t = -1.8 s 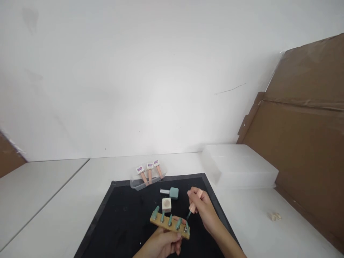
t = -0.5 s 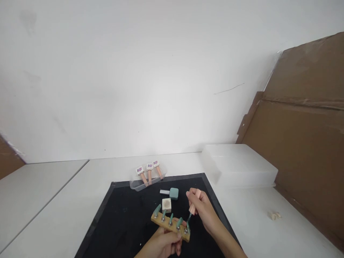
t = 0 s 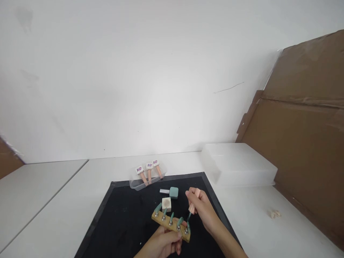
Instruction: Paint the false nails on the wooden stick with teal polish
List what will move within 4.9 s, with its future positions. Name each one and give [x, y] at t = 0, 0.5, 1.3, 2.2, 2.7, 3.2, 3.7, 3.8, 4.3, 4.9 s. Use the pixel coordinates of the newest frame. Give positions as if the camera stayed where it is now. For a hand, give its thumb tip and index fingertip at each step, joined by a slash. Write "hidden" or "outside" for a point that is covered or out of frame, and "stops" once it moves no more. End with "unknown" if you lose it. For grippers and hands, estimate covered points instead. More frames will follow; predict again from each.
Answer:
right hand: [186, 189]/[193, 203] [185, 189]/[193, 203] [186, 189]/[193, 203] [185, 192]/[194, 206] [183, 195]/[192, 208] [183, 194]/[192, 207] [183, 194]/[192, 207] [183, 192]/[192, 206] [183, 193]/[192, 207] [181, 196]/[191, 211]

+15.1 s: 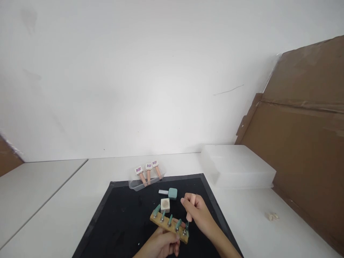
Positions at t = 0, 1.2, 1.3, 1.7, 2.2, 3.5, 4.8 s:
right hand: [180, 197]/[191, 212] [182, 193]/[193, 208] [183, 192]/[195, 207] [180, 197]/[191, 211] [182, 197]/[192, 211] [184, 193]/[194, 208] [189, 191]/[198, 208]

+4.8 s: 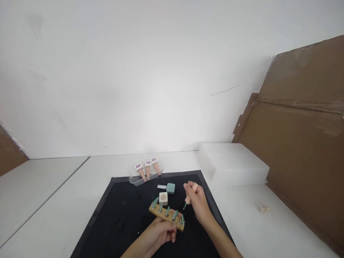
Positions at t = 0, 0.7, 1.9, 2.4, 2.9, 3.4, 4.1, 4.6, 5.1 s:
wooden stand with teal false nails: [167, 216] [168, 218] [172, 210] [168, 207] [171, 211] [173, 212] [177, 215] stops
nail polish brush with pink handle: [189, 198] [195, 201] [210, 204] [206, 198] [203, 204] [203, 208] [205, 208] [208, 207] [211, 210]
left hand: [177, 226]/[180, 216] [179, 227]/[181, 217] [188, 214]/[186, 204] [182, 208]/[180, 197] [186, 213]/[185, 204] [189, 215]/[187, 207] [192, 219]/[191, 210] stops
right hand: [184, 182]/[192, 197] [192, 183]/[201, 199] [210, 190]/[208, 202] [208, 194]/[204, 198] [204, 198]/[202, 203] [202, 201]/[203, 212] [203, 199]/[206, 215] [207, 195]/[208, 213] [207, 196]/[210, 217]

